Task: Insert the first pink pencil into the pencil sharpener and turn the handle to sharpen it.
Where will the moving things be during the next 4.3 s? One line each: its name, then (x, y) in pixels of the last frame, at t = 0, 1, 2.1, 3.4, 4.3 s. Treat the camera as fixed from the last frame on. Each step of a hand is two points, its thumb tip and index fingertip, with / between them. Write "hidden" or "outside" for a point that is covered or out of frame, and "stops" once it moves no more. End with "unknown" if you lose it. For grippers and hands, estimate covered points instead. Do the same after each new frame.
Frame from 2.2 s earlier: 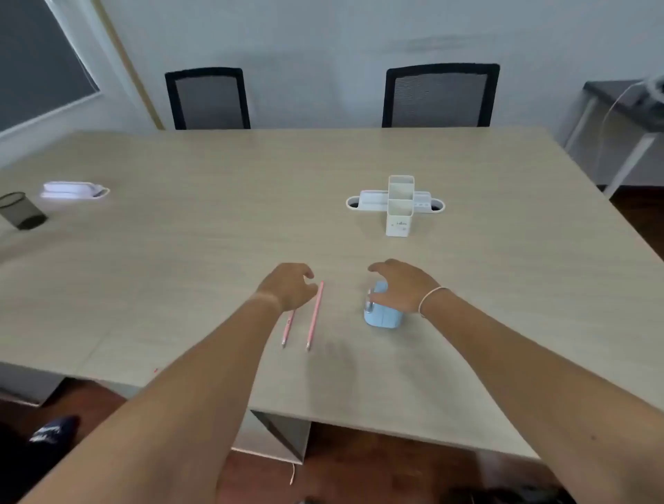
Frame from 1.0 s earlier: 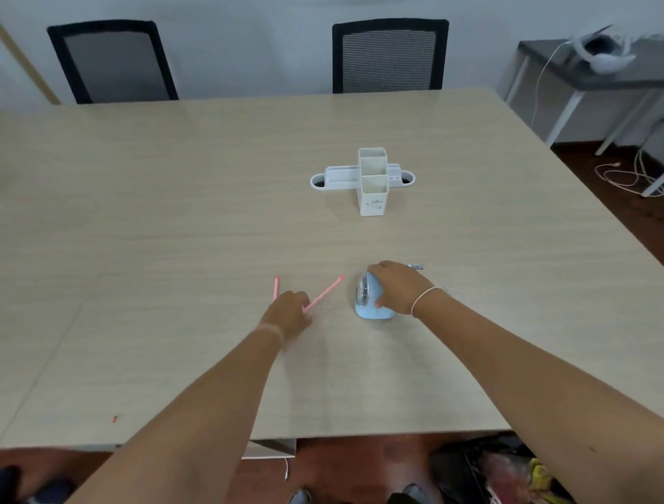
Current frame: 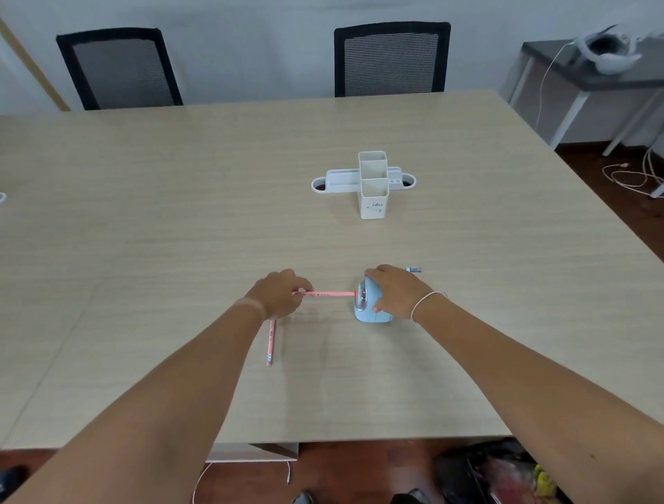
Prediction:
pink pencil: (325, 294) (338, 294) (322, 298) stops
light blue hand-crank pencil sharpener: (375, 300) (374, 301) (384, 296) stops
left hand: (296, 292)/(313, 295) (324, 293)/(332, 300) (394, 320)/(388, 268) (390, 318)/(383, 283) (389, 317)/(383, 281)
right hand: (375, 307)/(368, 276) (373, 305)/(367, 278) (422, 301)/(408, 299) (418, 278)/(413, 282) (412, 318)/(412, 328)

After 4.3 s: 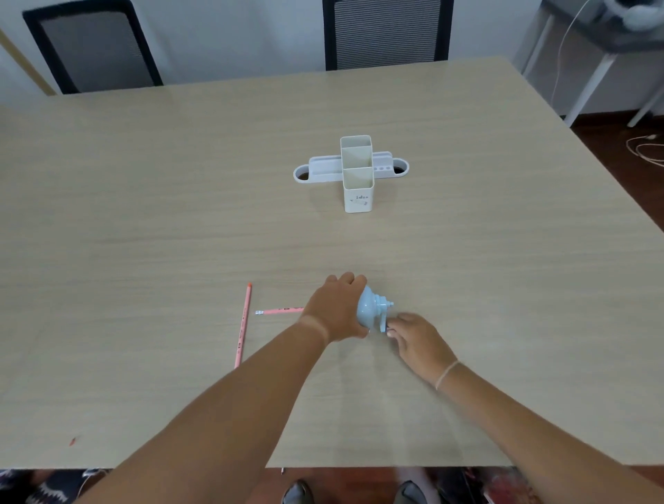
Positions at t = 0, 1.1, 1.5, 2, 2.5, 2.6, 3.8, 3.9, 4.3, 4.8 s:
right hand: (392, 330)/(393, 340) (392, 283)/(386, 288) (398, 322)/(392, 328) (395, 337)/(393, 343) (392, 313)/(389, 321) (392, 334)/(392, 344) (391, 285)/(385, 288) (394, 303)/(389, 307) (396, 311)/(391, 319) (390, 321)/(387, 327)

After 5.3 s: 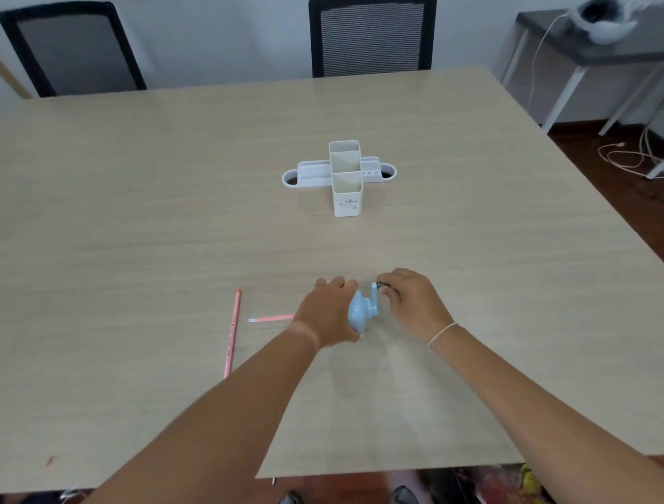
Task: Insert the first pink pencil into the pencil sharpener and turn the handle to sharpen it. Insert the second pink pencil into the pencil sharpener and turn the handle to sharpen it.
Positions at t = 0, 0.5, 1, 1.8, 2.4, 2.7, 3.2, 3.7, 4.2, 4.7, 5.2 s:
pink pencil: (283, 318) (283, 318) (301, 313) (239, 308) (270, 341) (274, 343) (279, 345) stops
pink pencil: (232, 334) (232, 334) (232, 334) (232, 334) (232, 334) (232, 334) (232, 334) (229, 310) (229, 333) (249, 328) (234, 333)
light blue hand-crank pencil sharpener: (354, 312) (351, 314) (336, 321) stops
left hand: (358, 334)/(351, 294) (365, 340)/(361, 270) (302, 314)/(306, 311) (228, 322)/(232, 324) (268, 338)/(273, 336) (273, 340)/(276, 335) (272, 333)/(267, 335) (252, 324)/(250, 322) (224, 342)/(226, 336) (238, 329)/(249, 324) (233, 335)/(238, 329)
right hand: (387, 285)/(379, 288) (387, 293)/(378, 289) (328, 323)/(328, 293) (332, 322)/(331, 305) (331, 322)/(330, 303) (331, 323)/(329, 302) (332, 323)/(328, 301) (332, 323)/(328, 300) (332, 323)/(328, 298) (332, 323)/(329, 302) (331, 323)/(330, 306)

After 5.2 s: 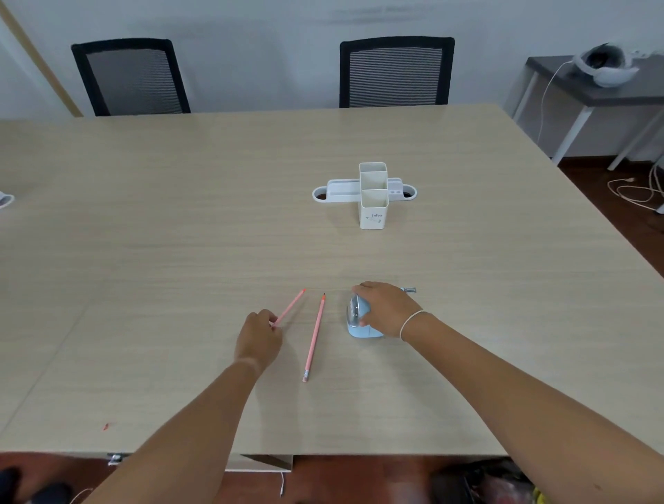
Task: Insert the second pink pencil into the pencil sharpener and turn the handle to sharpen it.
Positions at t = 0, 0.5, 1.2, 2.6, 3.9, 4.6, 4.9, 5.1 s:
pink pencil: (315, 337) (315, 337) (317, 334) (308, 301) (312, 312) (324, 311) (334, 309) (335, 309)
pink pencil: (281, 317) (286, 325) (305, 300) stops
left hand: (271, 326)/(274, 323) (280, 336)/(283, 332) (316, 337)/(313, 338) (301, 314)/(303, 310) (290, 314)/(295, 311) (308, 309)/(318, 311) (323, 307)/(333, 309) (323, 307)/(334, 310)

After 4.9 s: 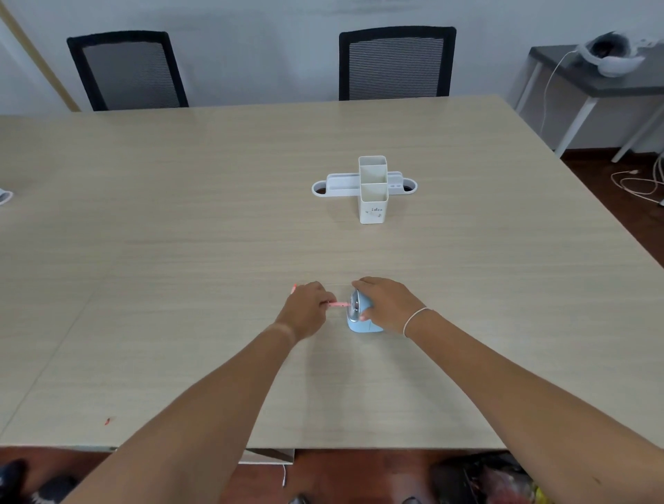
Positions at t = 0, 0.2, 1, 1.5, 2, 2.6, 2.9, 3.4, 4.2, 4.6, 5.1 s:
light blue hand-crank pencil sharpener: (365, 311) (364, 311) (378, 306) stops
left hand: (322, 302)/(333, 304) (322, 302)/(334, 305) (383, 328)/(385, 281) (386, 325)/(379, 285) (386, 325)/(381, 288) (384, 327)/(381, 289) (383, 328)/(380, 290) (383, 328)/(379, 290) (384, 329)/(380, 293) (382, 328)/(379, 291) (386, 331)/(383, 286)
right hand: (362, 312)/(357, 288) (361, 312)/(357, 288) (415, 300)/(402, 291) (413, 328)/(412, 335) (410, 277)/(406, 284) (411, 279)/(406, 284) (410, 332)/(413, 344) (410, 331)/(413, 345) (412, 278)/(405, 284) (414, 324)/(419, 340) (413, 286)/(406, 286)

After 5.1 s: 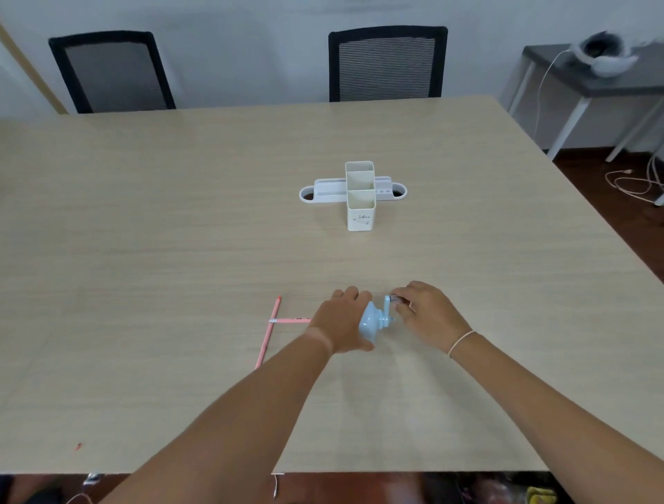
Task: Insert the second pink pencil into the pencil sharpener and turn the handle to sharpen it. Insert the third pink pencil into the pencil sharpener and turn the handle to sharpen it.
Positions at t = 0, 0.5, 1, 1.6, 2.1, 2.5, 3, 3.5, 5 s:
pink pencil: (300, 321) (300, 321) (316, 324) (269, 307) (285, 318) (297, 340) stops
pink pencil: (268, 335) (268, 335) (268, 335) (268, 335) (268, 335) (268, 335) (268, 335) (266, 335) (312, 323)
light blue hand-crank pencil sharpener: (366, 321) (353, 325) stops
left hand: (371, 347)/(368, 299) (323, 334)/(326, 293) (309, 317)/(301, 325) (252, 309)/(252, 310) (281, 327)/(280, 331) (293, 342)/(299, 338) (299, 337)/(294, 335) (253, 344)/(258, 342) (291, 320)/(301, 323)
right hand: (398, 300)/(391, 300) (355, 320)/(354, 283) (350, 333)/(344, 303) (353, 331)/(348, 309) (352, 331)/(344, 306) (353, 330)/(348, 310) (353, 329)/(346, 307) stops

